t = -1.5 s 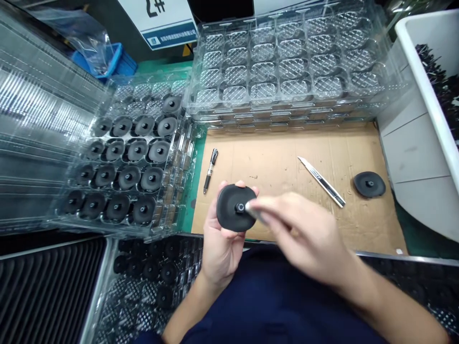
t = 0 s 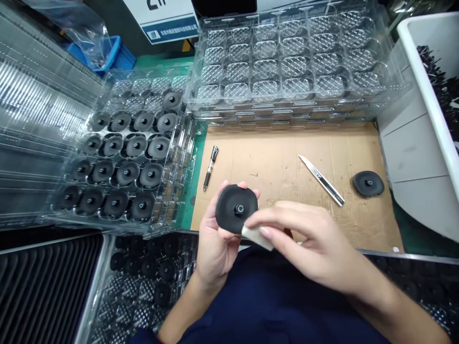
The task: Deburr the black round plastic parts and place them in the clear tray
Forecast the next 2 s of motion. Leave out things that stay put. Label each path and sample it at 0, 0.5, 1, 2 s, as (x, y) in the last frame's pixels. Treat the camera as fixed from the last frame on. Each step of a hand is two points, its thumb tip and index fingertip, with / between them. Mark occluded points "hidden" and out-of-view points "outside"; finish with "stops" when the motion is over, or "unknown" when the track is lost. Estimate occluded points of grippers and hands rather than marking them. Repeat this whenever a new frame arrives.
black round plastic part: (237, 208) (238, 209) (246, 217) (262, 231)
white wedge sponge: (257, 236) (295, 205) (229, 231) (282, 203)
right hand: (268, 227)/(251, 221) (293, 212)/(283, 196) (258, 244)/(236, 226) (296, 217)/(280, 199)

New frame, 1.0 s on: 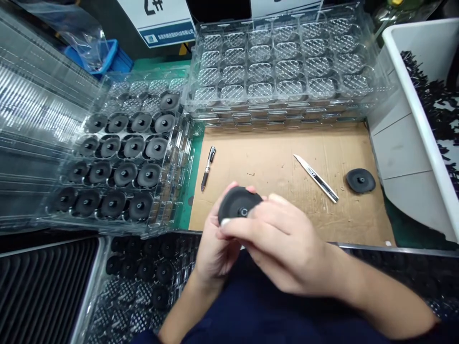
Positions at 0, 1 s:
black round plastic part: (242, 211) (258, 224)
white wedge sponge: (226, 224) (277, 196)
right hand: (254, 235)/(232, 219) (289, 209)/(274, 192)

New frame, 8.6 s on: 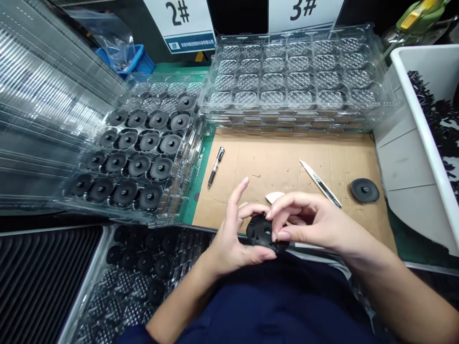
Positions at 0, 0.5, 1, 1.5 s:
black round plastic part: (266, 232) (264, 221) (192, 182) (155, 102)
left hand: (275, 264)/(245, 181) (270, 256)/(255, 184) (183, 175)/(180, 192) (152, 92)/(147, 93)
right hand: (279, 242)/(268, 222) (280, 229)/(279, 220) (262, 171)/(253, 174) (262, 170)/(252, 174)

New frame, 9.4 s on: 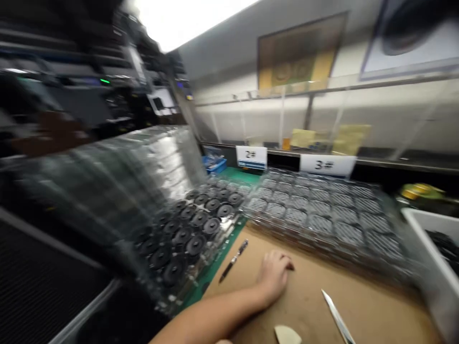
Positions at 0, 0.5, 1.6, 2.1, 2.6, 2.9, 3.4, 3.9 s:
white wedge sponge: (288, 335) (288, 335) (288, 335) (288, 335) outside (290, 306) (272, 311) (269, 321)
black round plastic part: hidden hidden outside outside (262, 295) (265, 295) (266, 297) (267, 299)
left hand: (284, 273)/(293, 272) (289, 262)/(295, 268) outside outside/(280, 330) (256, 291)/(258, 279) (260, 292)/(260, 278) (268, 304)/(261, 282) (266, 302)/(262, 281)

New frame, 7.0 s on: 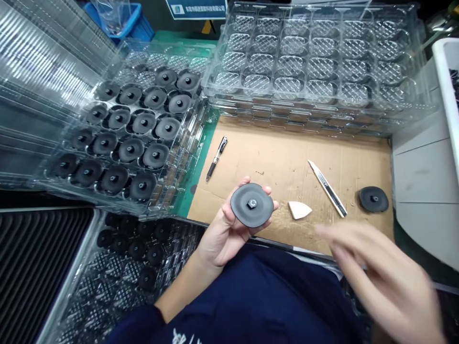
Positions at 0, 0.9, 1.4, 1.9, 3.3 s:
white wedge sponge: (299, 209) (264, 241) (261, 211) (286, 195) (266, 197)
black round plastic part: (252, 204) (252, 213) (259, 223) (266, 235) (260, 223)
left hand: (230, 206)/(247, 181) (262, 223)/(255, 190) unknown
right hand: (325, 257)/(308, 234) (259, 231)/(245, 218) (281, 235)/(260, 222) (292, 204)/(276, 196) (276, 210)/(259, 204)

